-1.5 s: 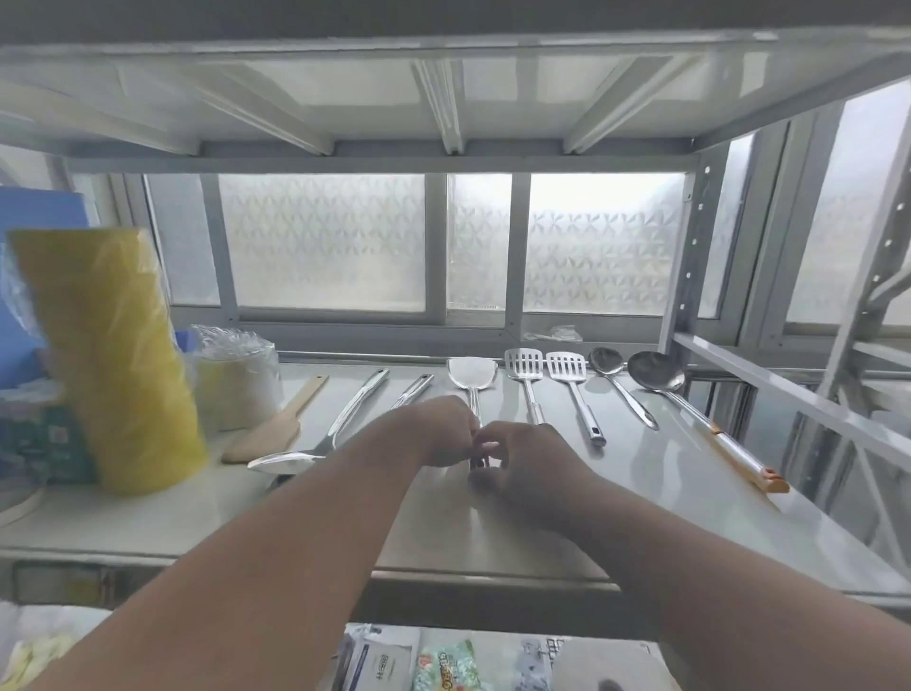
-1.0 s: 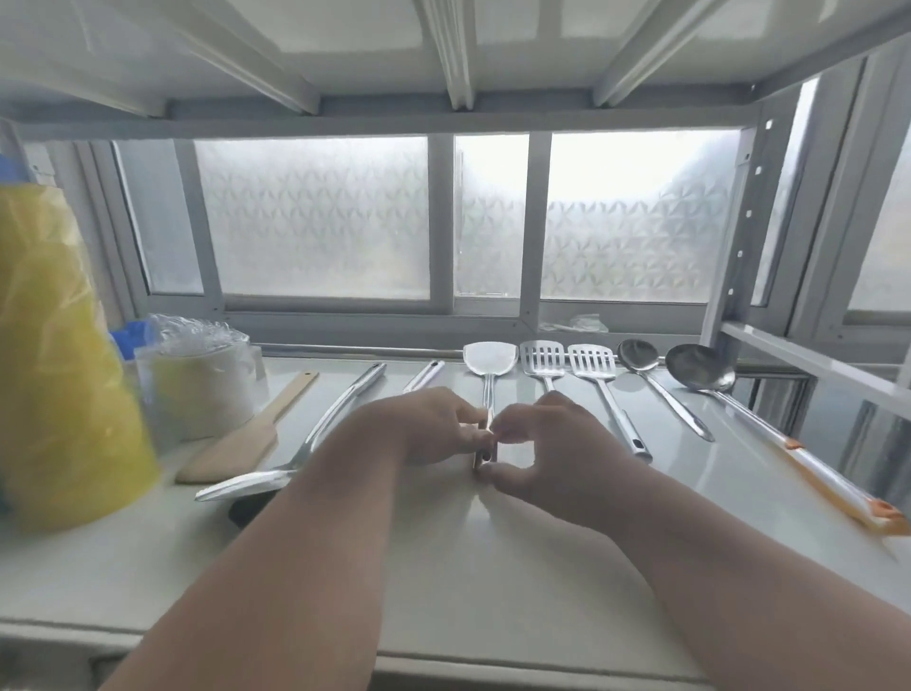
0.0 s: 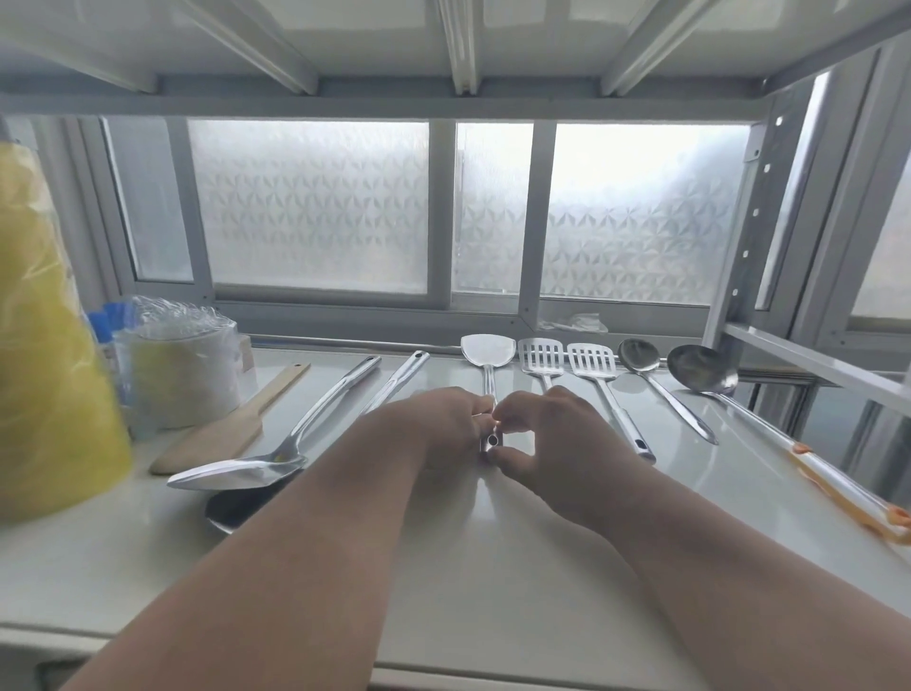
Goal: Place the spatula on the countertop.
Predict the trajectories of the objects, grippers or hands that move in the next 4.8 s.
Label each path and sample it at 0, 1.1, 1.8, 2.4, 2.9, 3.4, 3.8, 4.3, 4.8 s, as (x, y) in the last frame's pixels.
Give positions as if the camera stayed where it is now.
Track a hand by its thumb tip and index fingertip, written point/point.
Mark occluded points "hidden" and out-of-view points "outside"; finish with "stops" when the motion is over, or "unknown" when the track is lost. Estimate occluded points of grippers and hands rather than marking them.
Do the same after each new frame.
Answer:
steel spatula with darker blade: (384, 393) (384, 393) (278, 467) (174, 434) (177, 329) (321, 296) (353, 446) (354, 520) (385, 405)
left hand: (491, 417)/(503, 427) (490, 399)/(494, 392) (338, 492)/(304, 494) (248, 472)/(220, 450) (316, 306)/(320, 314) (150, 187)/(271, 245) (451, 472)/(443, 463) (421, 464)/(415, 465) (412, 388)/(401, 394)
right hand: (492, 450)/(490, 423) (492, 444)/(493, 413) (400, 505)/(402, 427) (397, 537)/(396, 444) (501, 464)/(523, 344) (622, 441)/(627, 442) (445, 471)/(430, 540) (382, 628)/(357, 568) (395, 495)/(390, 511)

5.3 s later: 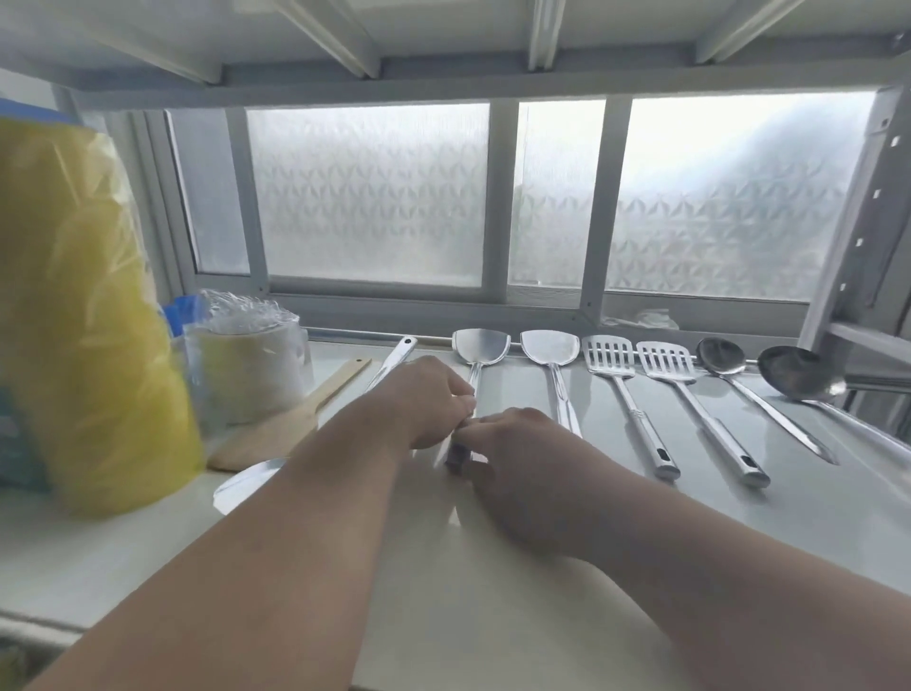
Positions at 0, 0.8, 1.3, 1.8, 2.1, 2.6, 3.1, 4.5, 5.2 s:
steel spatula with shiny flat handle: (382, 373) (382, 373) (382, 373) (382, 373) (382, 373) (382, 373) (382, 373) (369, 314) (514, 365)
left hand: (457, 401)/(448, 426) (477, 394)/(484, 404) (482, 388)/(490, 397) (484, 387)/(486, 403) (483, 386)/(487, 401) (483, 381)/(479, 402) (480, 371)/(479, 388) (155, 164)/(162, 201) (524, 432)/(511, 446)
right hand: (466, 457)/(452, 470) (475, 441)/(479, 474) (484, 443)/(483, 477) (493, 451)/(481, 477) (494, 449)/(480, 472) (494, 447)/(477, 471) (478, 435)/(486, 464) (730, 511)/(754, 403) (587, 471)/(565, 543)

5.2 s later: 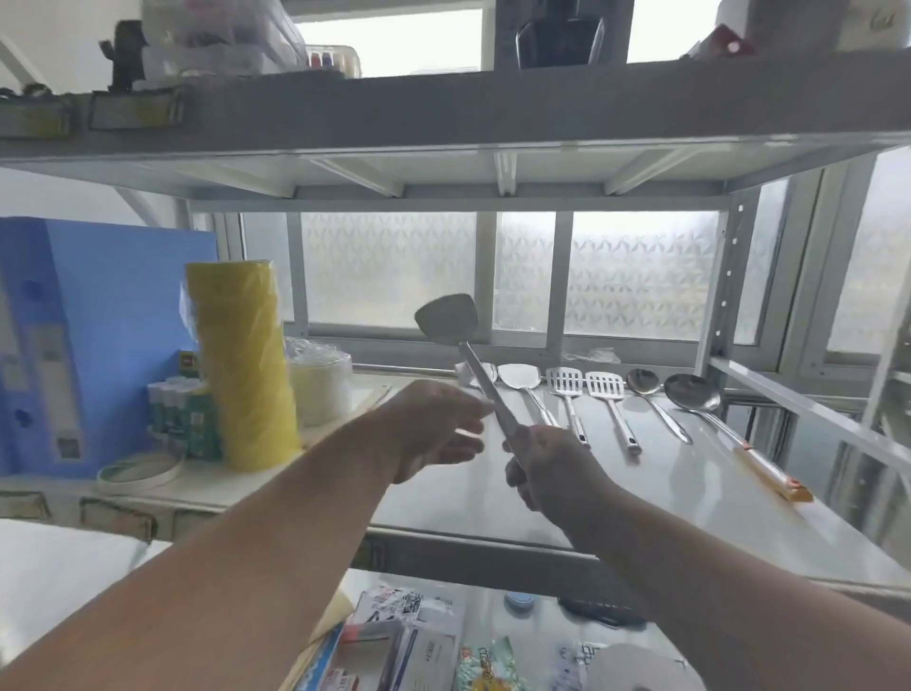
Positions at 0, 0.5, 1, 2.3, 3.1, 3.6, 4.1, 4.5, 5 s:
steel spatula with darker blade: (478, 376) (480, 384) (469, 381) (466, 389) (476, 389) (477, 391) (476, 392) (476, 392) (474, 402)
steel spatula with shiny flat handle: (484, 379) (433, 407) (434, 404) (429, 393) stops
left hand: (487, 409)/(483, 418) (433, 418)/(436, 415) (452, 416)/(435, 414) (429, 411)/(426, 415) (490, 430)/(485, 433) (490, 431)/(485, 430) (492, 433)/(484, 432) (494, 431)/(488, 426) (474, 402)/(474, 395)
right hand: (517, 427)/(507, 462) (503, 422)/(503, 423) (488, 425)/(497, 432) (473, 418)/(465, 408) (522, 421)/(522, 413) (514, 426)/(518, 425) (513, 427)/(527, 423) (511, 424)/(518, 418) (511, 405)/(511, 398)

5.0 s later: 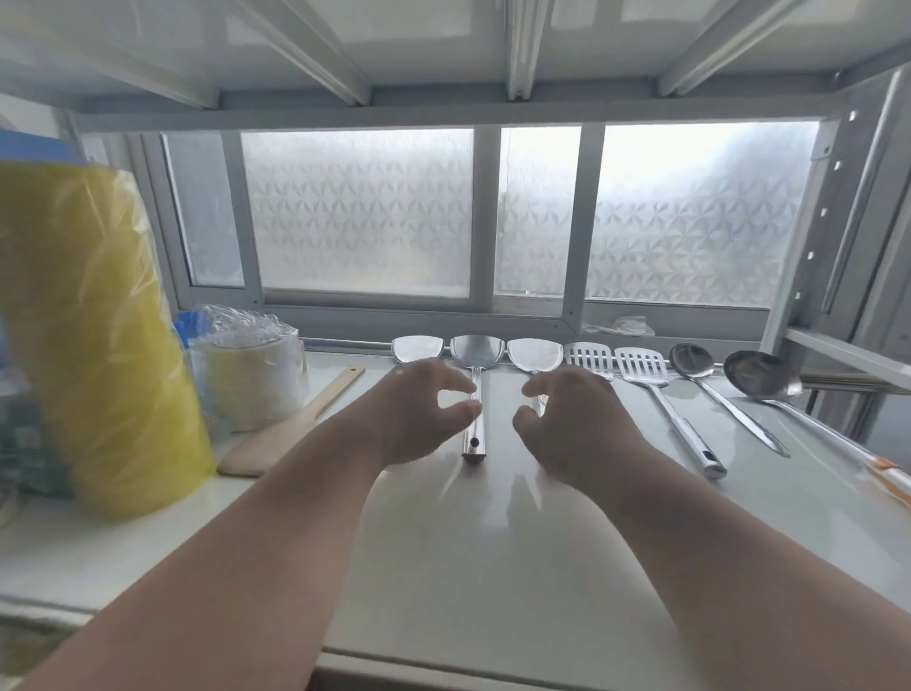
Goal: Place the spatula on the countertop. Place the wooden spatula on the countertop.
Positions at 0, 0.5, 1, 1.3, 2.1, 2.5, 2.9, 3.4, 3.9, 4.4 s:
steel spatula with shiny flat handle: (417, 350) (417, 350) (417, 350) (417, 350) (417, 350) (417, 350) (417, 350) (417, 350) (417, 350) (408, 389)
wooden spatula: (296, 422) (296, 422) (262, 455) (290, 431) (239, 334) (326, 380) (271, 475) (307, 433) (327, 407) hidden
left hand: (474, 399)/(473, 386) (334, 479)/(319, 453) (297, 514)/(277, 450) (301, 464)/(250, 451) (78, 199)/(93, 269) (191, 104)/(204, 153) (306, 519)/(280, 489) (322, 431)/(321, 439) (319, 414)/(325, 426) (412, 398)/(401, 382)
right hand: (530, 405)/(527, 392) (529, 506)/(504, 486) (523, 629)/(507, 597) (533, 616)/(517, 596) (493, 532)/(507, 445) (386, 547)/(379, 572) (248, 531)/(288, 562) (251, 550)/(278, 541) (278, 472)/(295, 489) (466, 413)/(468, 431)

